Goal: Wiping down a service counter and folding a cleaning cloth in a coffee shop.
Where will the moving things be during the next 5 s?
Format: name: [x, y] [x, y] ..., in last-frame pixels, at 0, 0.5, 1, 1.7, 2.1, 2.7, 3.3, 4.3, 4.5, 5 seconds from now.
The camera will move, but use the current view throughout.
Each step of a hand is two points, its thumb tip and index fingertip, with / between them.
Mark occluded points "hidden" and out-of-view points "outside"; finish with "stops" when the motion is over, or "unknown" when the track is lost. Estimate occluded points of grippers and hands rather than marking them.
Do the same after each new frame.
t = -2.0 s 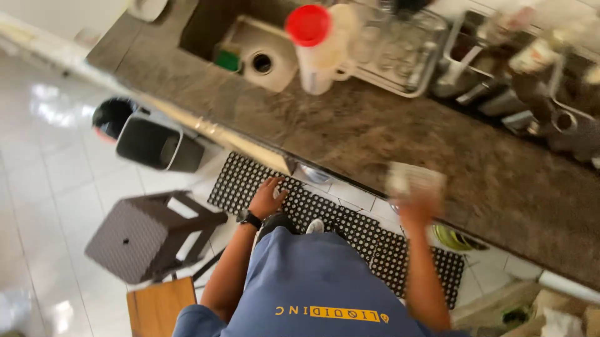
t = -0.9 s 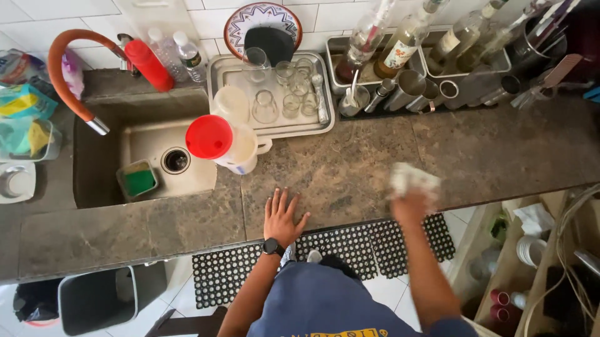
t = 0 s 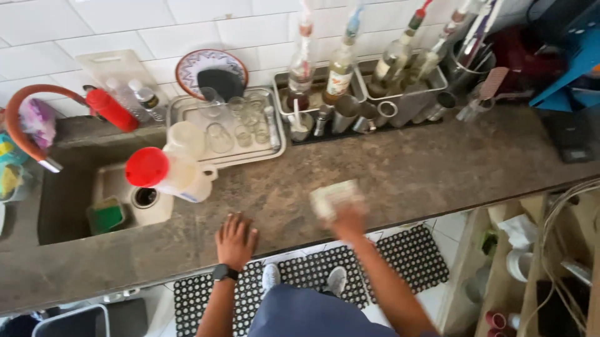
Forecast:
white and green checked cloth: [337, 202] [454, 181] [393, 205] [371, 199] [417, 176] [421, 173] [356, 185] [493, 160] [457, 150] [521, 157]
left hand: [257, 231]/[250, 222] [338, 217]/[327, 201] [337, 220]/[327, 204] [337, 221]/[324, 206] [336, 222]/[323, 205] [332, 221]/[317, 207] [327, 222]/[311, 206] [338, 215]/[324, 195] [359, 214]/[344, 194] [368, 208]/[359, 190]
right hand: [326, 225]/[332, 197] [431, 188]/[442, 170] [386, 218]/[385, 196] [365, 215]/[365, 194] [396, 187]/[406, 184] [405, 179]/[415, 169] [347, 201]/[353, 182] [472, 161]/[484, 152] [443, 160]/[453, 143] [501, 157]/[512, 149]

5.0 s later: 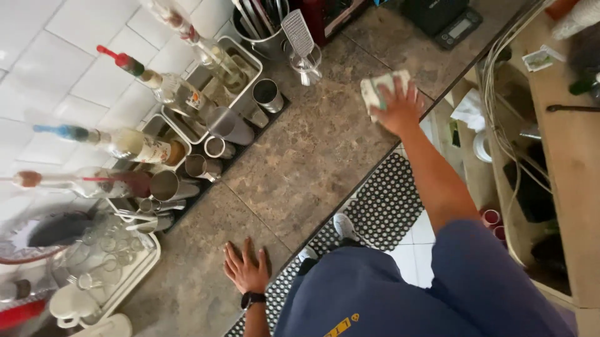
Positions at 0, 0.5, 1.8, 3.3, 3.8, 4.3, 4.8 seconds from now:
white and green checked cloth: [387, 94] [329, 170] [322, 152] [195, 274] [201, 309] outside [214, 297]
left hand: [263, 250]/[245, 238] [259, 248]/[244, 237] [256, 249]/[244, 239] [210, 312]/[191, 310] [221, 286]/[191, 296] [165, 336]/outside [231, 284]/[206, 285]
right hand: [364, 109]/[376, 87] [322, 179]/[317, 168] [315, 177]/[313, 152] [202, 290]/[187, 278] [215, 257]/[198, 247] [228, 248]/[209, 237] [235, 233]/[220, 220]

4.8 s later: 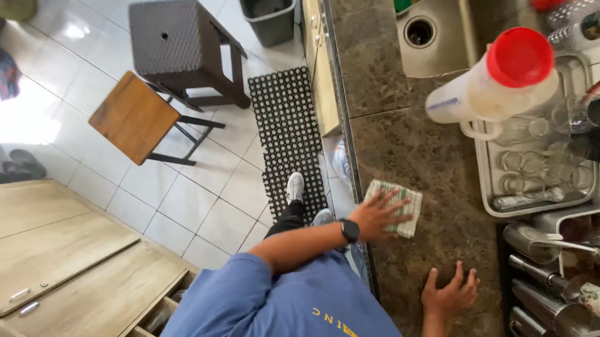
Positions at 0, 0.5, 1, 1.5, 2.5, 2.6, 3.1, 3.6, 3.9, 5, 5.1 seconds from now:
white and green checked cloth: [392, 208] [380, 74] [370, 166] [384, 205] [385, 207] [394, 181] [393, 218] [398, 205] [390, 190] [373, 135] [365, 165]
left hand: [394, 239]/[411, 212] [401, 110]/[405, 76] [380, 191]/[389, 167] [394, 237]/[405, 210] [397, 233]/[408, 208] [409, 208]/[415, 181] [406, 248]/[417, 221] [413, 237]/[421, 213] [404, 220]/[405, 194] outside [401, 267]/[415, 256]
right hand: [436, 269]/[460, 265] [437, 263]/[459, 259] [426, 256]/[453, 252] [428, 250]/[458, 245] [433, 245]/[463, 237] [434, 245]/[464, 238] [433, 246]/[462, 238] [449, 242]/[463, 238] [428, 196]/[427, 193] [350, 137]/[366, 110] [346, 182]/[353, 152]

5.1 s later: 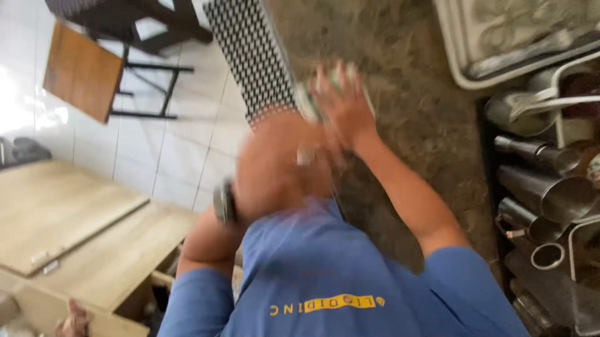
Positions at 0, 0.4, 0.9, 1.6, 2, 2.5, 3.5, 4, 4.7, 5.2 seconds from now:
white and green checked cloth: [333, 94] [374, 95] [365, 68] [362, 66] [351, 68] [344, 73] [343, 10] outside outside [338, 34]
left hand: [337, 164]/[345, 144] [332, 64]/[320, 37] [320, 45]/[306, 12] [318, 29]/outside [374, 86]/[374, 50] [366, 91]/[367, 57] [373, 26]/outside [363, 12]/outside [353, 11]/outside [367, 47]/[357, 13]
right hand: [315, 116]/[315, 79] [347, 97]/[362, 67] [336, 76]/[351, 38] [401, 54]/[397, 65] [399, 39]/[396, 62] [388, 42]/[393, 25] [392, 52]/[390, 43] [398, 48]/[392, 41] [393, 52]/[398, 37] [400, 51]/[397, 40]

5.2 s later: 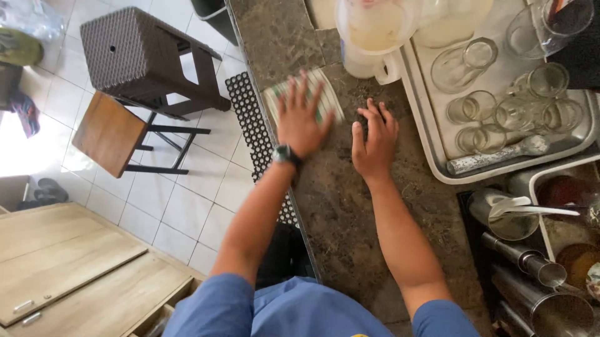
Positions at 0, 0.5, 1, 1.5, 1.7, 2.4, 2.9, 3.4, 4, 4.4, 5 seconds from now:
white and green checked cloth: [302, 103] [314, 134] [289, 69] [292, 101] [292, 92] [326, 161] [290, 77] [332, 168] [332, 97] [333, 165] [338, 196]
left hand: [333, 110]/[322, 80] [344, 143]/[337, 112] [321, 76]/[304, 48] [320, 107]/[310, 79] [325, 101]/[313, 72] [352, 173]/[349, 143] [319, 84]/[305, 54] [355, 184]/[357, 153] [358, 118]/[359, 83] [356, 184]/[358, 153] [330, 150]/[338, 139]
right hand: [359, 121]/[357, 109] [356, 121]/[357, 110] [357, 121]/[360, 108] [359, 119]/[358, 107] [359, 120]/[359, 108] [359, 119]/[359, 108] [354, 123]/[361, 111] [362, 118]/[365, 109] [360, 114]/[363, 122] [350, 120]/[353, 120] [316, 201]/[333, 183]

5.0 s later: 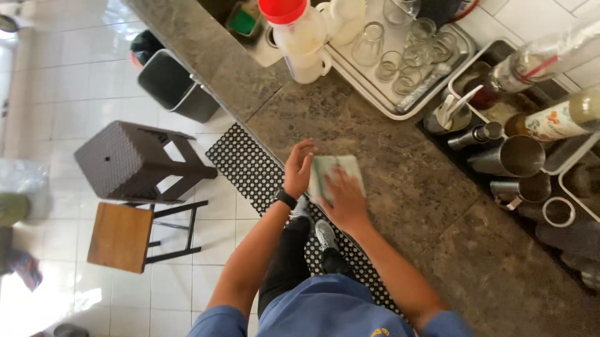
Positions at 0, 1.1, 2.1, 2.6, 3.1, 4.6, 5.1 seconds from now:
white and green checked cloth: [337, 180] [484, 273] [472, 308] outside outside outside outside
left hand: [311, 155]/[312, 143] [308, 159]/[303, 141] outside unknown
right hand: [323, 196]/[328, 175] [465, 253]/[496, 266] [458, 291]/[492, 297] outside outside outside outside

